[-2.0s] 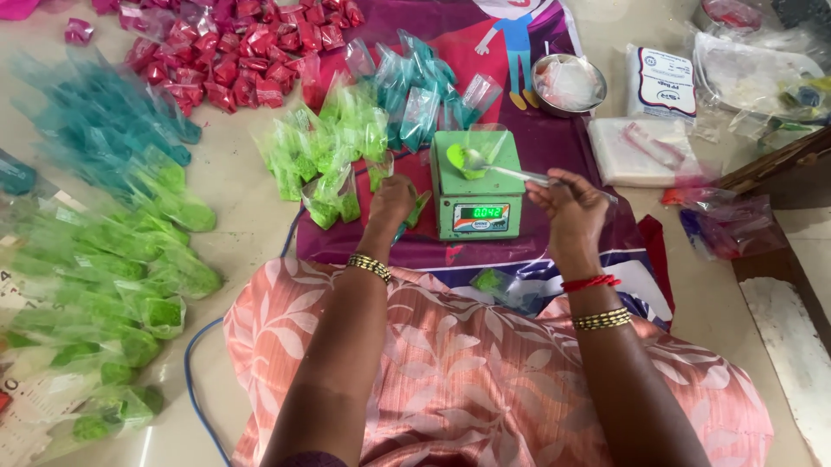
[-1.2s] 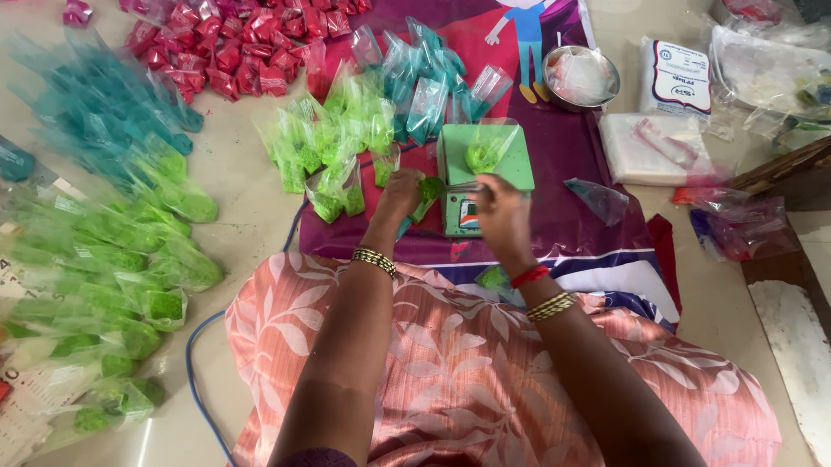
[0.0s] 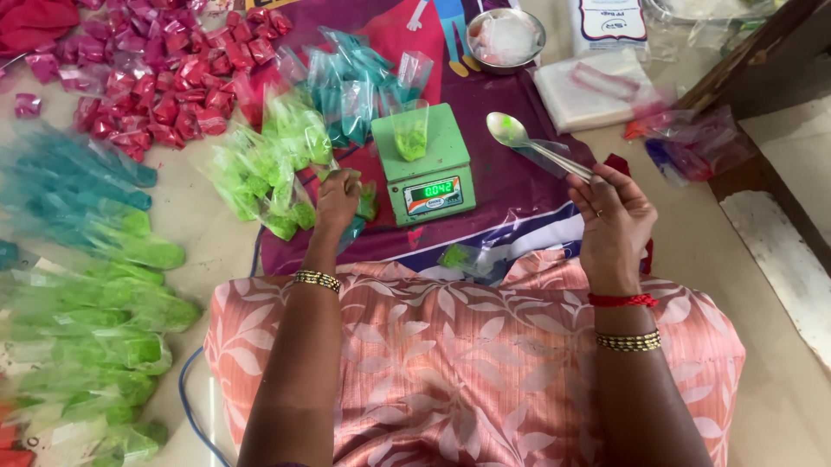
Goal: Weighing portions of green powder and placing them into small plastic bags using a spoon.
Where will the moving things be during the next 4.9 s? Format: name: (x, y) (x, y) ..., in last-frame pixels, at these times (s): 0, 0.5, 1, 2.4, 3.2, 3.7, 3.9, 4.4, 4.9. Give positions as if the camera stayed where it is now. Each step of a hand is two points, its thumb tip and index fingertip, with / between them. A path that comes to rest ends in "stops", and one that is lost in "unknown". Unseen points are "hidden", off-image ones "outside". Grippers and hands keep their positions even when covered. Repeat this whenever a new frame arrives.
metal spoon: (539, 147) (433, 101) (393, 117) (447, 144) (430, 161) (439, 102) stops
small bag of green powder: (410, 136) (410, 136) (391, 142) (387, 133) stops
left hand: (356, 182)/(356, 173) (374, 181)/(371, 169) (396, 184)/(389, 161) (341, 184)/(335, 175) (346, 189)/(342, 183) (339, 133)/(341, 104) (354, 113)/(363, 78) (364, 123)/(389, 89) (368, 134)/(398, 109)
right hand: (600, 179)/(595, 168) (472, 99)/(464, 82) (412, 101)/(401, 94) (500, 147)/(495, 142) (476, 162)/(472, 157) (494, 110)/(487, 102) (483, 98)/(478, 91) (472, 99)/(467, 93) (471, 101)/(466, 93)

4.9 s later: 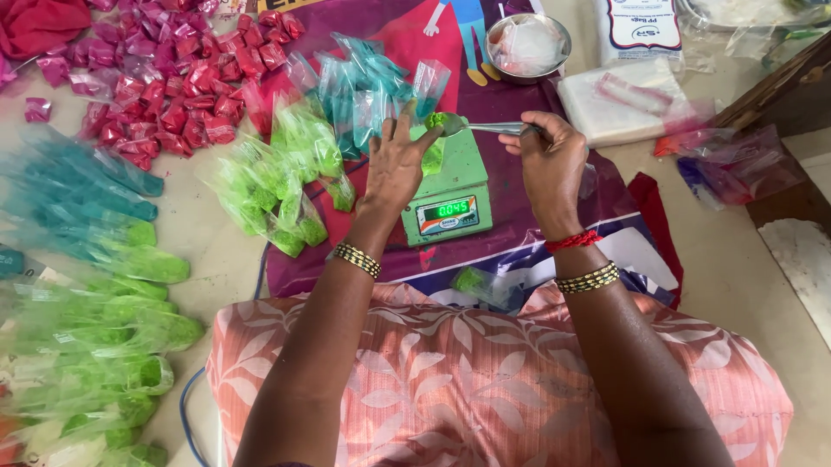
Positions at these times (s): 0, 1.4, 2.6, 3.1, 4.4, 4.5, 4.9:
metal spoon: (483, 127) (452, 167) (460, 198) (516, 206) (517, 212) stops
small bag of green powder: (431, 150) (417, 151) (417, 151) (420, 161) (248, 213) (243, 221) (237, 252)
left hand: (407, 154)/(440, 128) (358, 193)/(357, 187) (370, 184)/(368, 170) (409, 139)/(410, 140) (235, 214)/(243, 199) (220, 213)/(228, 202) (232, 251)/(220, 222)
right hand: (525, 126)/(520, 117) (505, 168)/(499, 160) (515, 215)/(510, 203) (568, 233)/(567, 225) stops

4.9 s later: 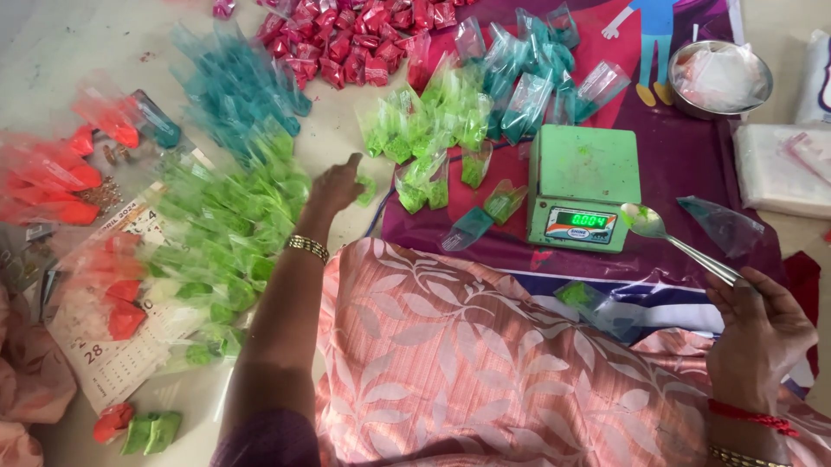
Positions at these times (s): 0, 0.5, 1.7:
metal spoon: (683, 246) (694, 239) (711, 227)
small bag of green powder: hidden (454, 99) (575, 134)
left hand: (362, 186)/(359, 156) (449, 111)/(463, 91) (456, 166)/(459, 155)
right hand: (741, 284)/(738, 276) (756, 279)/(756, 270) (762, 274)/(764, 265)

